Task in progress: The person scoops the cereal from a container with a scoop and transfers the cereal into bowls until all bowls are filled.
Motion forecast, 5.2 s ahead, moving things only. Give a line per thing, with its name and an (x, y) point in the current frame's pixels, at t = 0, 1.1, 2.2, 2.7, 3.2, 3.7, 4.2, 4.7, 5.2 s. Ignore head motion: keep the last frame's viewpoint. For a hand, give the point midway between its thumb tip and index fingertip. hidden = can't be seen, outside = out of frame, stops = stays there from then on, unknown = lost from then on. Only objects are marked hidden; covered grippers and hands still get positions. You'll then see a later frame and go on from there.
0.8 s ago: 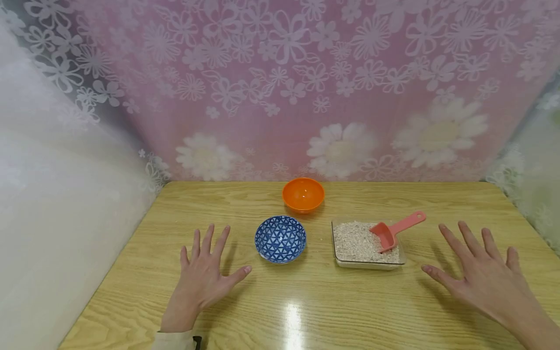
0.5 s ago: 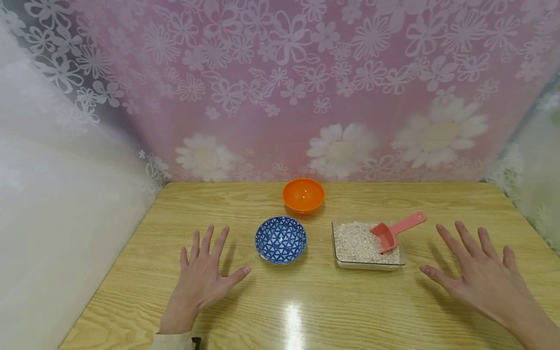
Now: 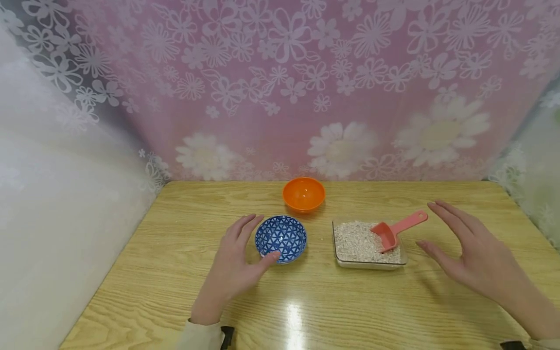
pink plastic scoop: (391, 232) (395, 236) (396, 242) (397, 243) (402, 238) (401, 231) (393, 226) (373, 219) (349, 219)
left hand: (278, 234) (359, 237) (360, 238) unknown
right hand: (425, 224) (409, 235) (408, 243) (412, 245) (419, 241) (418, 235) (410, 230) (391, 223) (366, 220)

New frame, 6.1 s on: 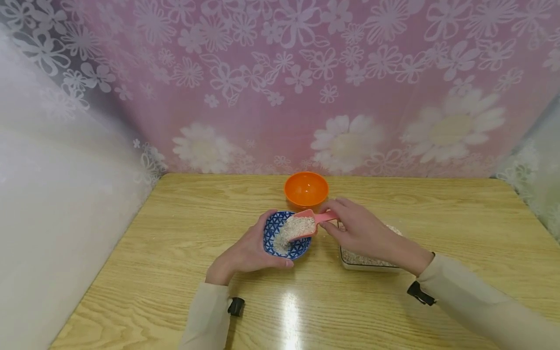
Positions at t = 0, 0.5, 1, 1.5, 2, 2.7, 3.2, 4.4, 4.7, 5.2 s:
pink plastic scoop: (311, 222) (308, 216) (310, 215) (321, 217) (357, 215) (386, 230) (406, 234) (409, 231) (405, 235) (400, 239)
left hand: (291, 234) (290, 234) (290, 234) (289, 228) (308, 220) (361, 235) (370, 236) stops
right hand: (325, 221) (325, 217) (326, 215) (338, 217) (376, 218) (405, 230) (426, 232) (418, 226) (415, 231) (415, 237)

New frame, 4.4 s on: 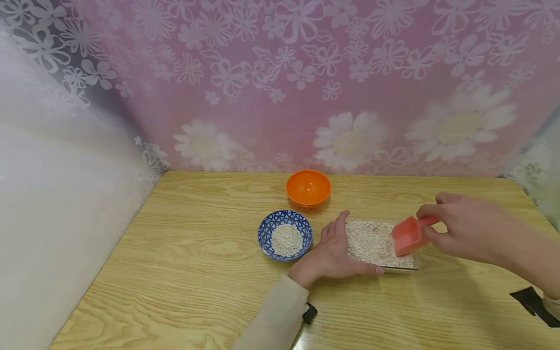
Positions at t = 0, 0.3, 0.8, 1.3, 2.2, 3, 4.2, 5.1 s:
pink plastic scoop: (413, 232) (408, 236) (404, 240) (394, 240) (397, 240) (409, 229) (389, 217) (341, 214)
left hand: (371, 236) (371, 236) (371, 236) (371, 236) (370, 236) (371, 235) (289, 227) (289, 233)
right hand: (423, 227) (418, 232) (419, 238) (407, 242) (412, 240) (426, 232) (407, 221) (358, 215)

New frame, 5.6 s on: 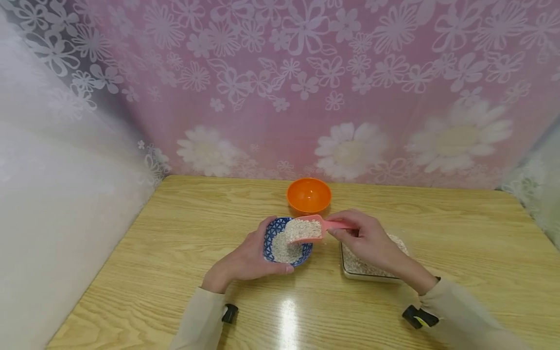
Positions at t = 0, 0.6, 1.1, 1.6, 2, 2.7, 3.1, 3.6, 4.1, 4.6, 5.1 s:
pink plastic scoop: (317, 227) (309, 228) (306, 226) (310, 226) (320, 228) (350, 229) (378, 233) (399, 245) (406, 248) (405, 243) (402, 247)
left hand: (290, 239) (289, 239) (290, 239) (289, 239) (290, 239) (313, 226) (341, 235) (364, 246) stops
right hand: (331, 228) (319, 227) (319, 225) (324, 226) (335, 228) (369, 233) (396, 238) (417, 247) stops

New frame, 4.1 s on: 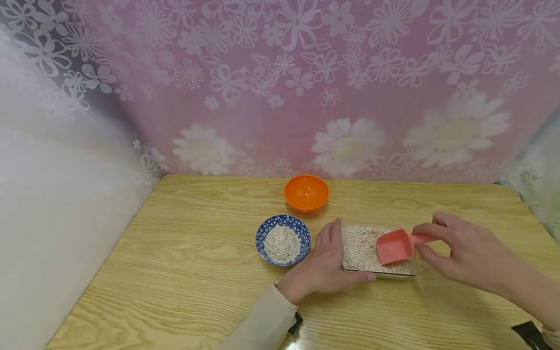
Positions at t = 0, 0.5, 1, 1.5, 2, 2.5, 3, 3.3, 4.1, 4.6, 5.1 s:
pink plastic scoop: (403, 244) (403, 239) (400, 243) (399, 245) (396, 245) (391, 244) (387, 245) (388, 245) (383, 243) (384, 245) (390, 244)
right hand: (415, 242) (415, 237) (412, 239) (415, 243) (411, 246) (405, 247) (399, 247) (400, 248) (397, 247) (397, 248) (406, 245)

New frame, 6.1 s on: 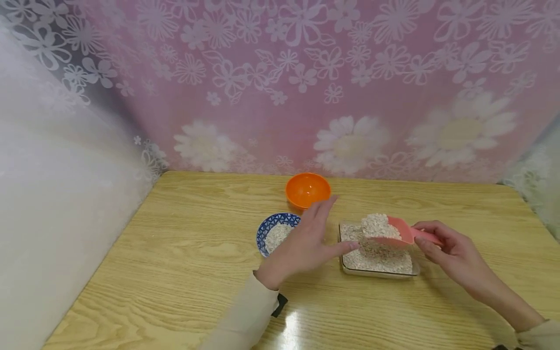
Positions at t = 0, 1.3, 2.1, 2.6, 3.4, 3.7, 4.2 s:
pink plastic scoop: (403, 232) (360, 212) (316, 222) (302, 231) (308, 221) (312, 219) (346, 213)
left hand: (352, 218) (287, 232) (289, 234) (288, 234) (288, 234) (288, 234) (295, 221)
right hand: (417, 235) (378, 215) (333, 222) (313, 229) (322, 222) (327, 220) (364, 215)

